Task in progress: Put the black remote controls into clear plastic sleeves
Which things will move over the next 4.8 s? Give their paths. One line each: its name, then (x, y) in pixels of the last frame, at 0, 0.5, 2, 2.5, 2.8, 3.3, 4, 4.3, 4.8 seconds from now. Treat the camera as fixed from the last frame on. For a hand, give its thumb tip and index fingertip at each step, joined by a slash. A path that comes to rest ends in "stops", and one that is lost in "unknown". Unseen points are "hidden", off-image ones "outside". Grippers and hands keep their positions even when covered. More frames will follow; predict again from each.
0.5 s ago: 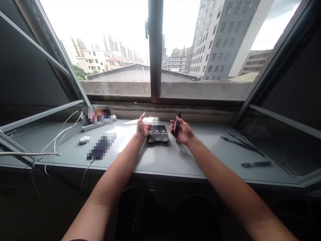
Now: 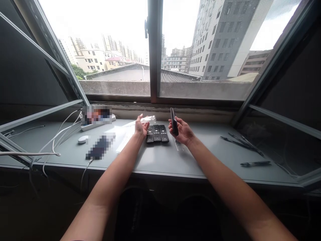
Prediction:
black remote control: (174, 122) (175, 120) (170, 118) (167, 126) (166, 119) (160, 125) (163, 129) (157, 124) (158, 124)
clear plastic sleeve: (143, 120) (143, 120) (144, 120) (144, 120) (143, 120) (140, 120) (148, 114) (140, 112) (145, 114)
left hand: (142, 114)/(143, 115) (142, 114)/(143, 115) (144, 115)/(144, 115) (144, 114)/(145, 114) (142, 114)/(143, 114) (135, 114)/(139, 115) (159, 118)/(161, 119) (151, 113)/(154, 114) (154, 114)/(155, 114)
right hand: (175, 118)/(171, 119) (177, 116)/(170, 118) (168, 122)/(171, 119) (163, 128)/(166, 122) (167, 122)/(166, 115) (164, 125)/(162, 124) (163, 125)/(163, 120) (160, 129)/(160, 130) (162, 128)/(164, 124)

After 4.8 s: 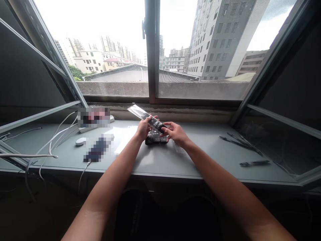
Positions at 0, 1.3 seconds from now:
clear plastic sleeve: (143, 115) (155, 124)

